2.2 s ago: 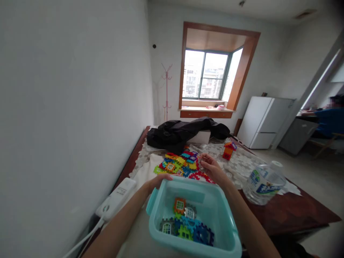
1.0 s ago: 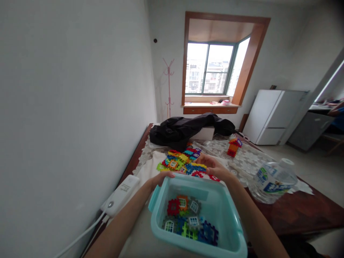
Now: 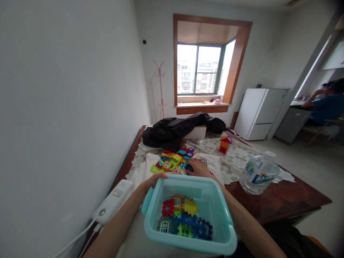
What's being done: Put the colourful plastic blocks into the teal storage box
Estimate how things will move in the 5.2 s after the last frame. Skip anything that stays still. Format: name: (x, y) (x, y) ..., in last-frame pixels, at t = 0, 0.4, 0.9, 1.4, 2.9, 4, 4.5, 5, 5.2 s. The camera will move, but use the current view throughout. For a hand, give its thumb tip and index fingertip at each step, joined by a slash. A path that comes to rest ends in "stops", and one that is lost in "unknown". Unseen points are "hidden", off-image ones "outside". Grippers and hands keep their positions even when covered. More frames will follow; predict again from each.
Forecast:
dark blue block: (189, 168) (182, 171) (185, 169) (187, 169) (195, 206) stops
blue window block: hidden hidden hidden hidden (197, 169) (194, 170) (188, 167) (166, 221) (166, 221)
red window block: hidden hidden hidden hidden (208, 174) hidden hidden (199, 169) (200, 167)
right hand: (187, 171)/(185, 169) (179, 176)/(174, 173) (182, 172)/(178, 168) (184, 173)/(179, 166) (198, 157)/(196, 151) (193, 169)/(188, 165) (193, 167)/(186, 159) (196, 172)/(194, 165) (198, 170)/(195, 166)

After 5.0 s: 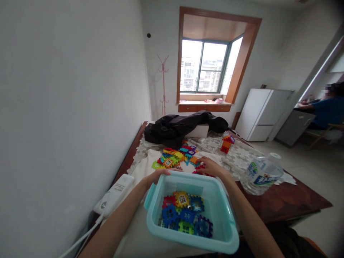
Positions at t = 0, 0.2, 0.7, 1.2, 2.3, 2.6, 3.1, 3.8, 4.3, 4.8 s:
red window block: (200, 168) (201, 166) (208, 171) (209, 161) (176, 205) stops
orange and light blue blocks: (191, 160) (191, 160) (191, 160) (191, 160) (194, 158) (194, 156) (192, 186) (192, 203) stops
yellow gear block: hidden hidden hidden hidden hidden hidden hidden (186, 160) (189, 160) (182, 178)
right hand: (198, 170)/(196, 164) (199, 169)/(196, 165) (206, 173)/(203, 169) (204, 165)/(201, 161) (196, 163)/(193, 160) (199, 158)/(197, 154) (194, 161)/(189, 161) (189, 167)/(189, 162) (189, 164)/(191, 163) (189, 163)/(183, 162)

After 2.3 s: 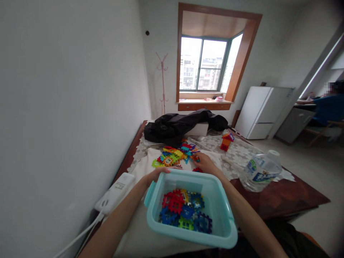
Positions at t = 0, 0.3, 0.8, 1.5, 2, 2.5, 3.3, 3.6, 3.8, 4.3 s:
orange and light blue blocks: (193, 156) (193, 154) (191, 183) (190, 200) stops
yellow gear block: hidden hidden hidden (185, 158) (188, 158) (181, 176) (168, 206) stops
green and yellow blocks: hidden hidden hidden hidden hidden hidden (188, 152) (191, 150) (193, 166) (205, 226)
right hand: (195, 161)/(192, 158) (198, 156)/(196, 152) (193, 158)/(188, 159) (188, 164)/(188, 160) (188, 162)/(190, 161) (187, 161)/(182, 160) (183, 153)/(184, 148) (188, 148)/(187, 145) (189, 161)/(184, 157) (186, 162)/(183, 163)

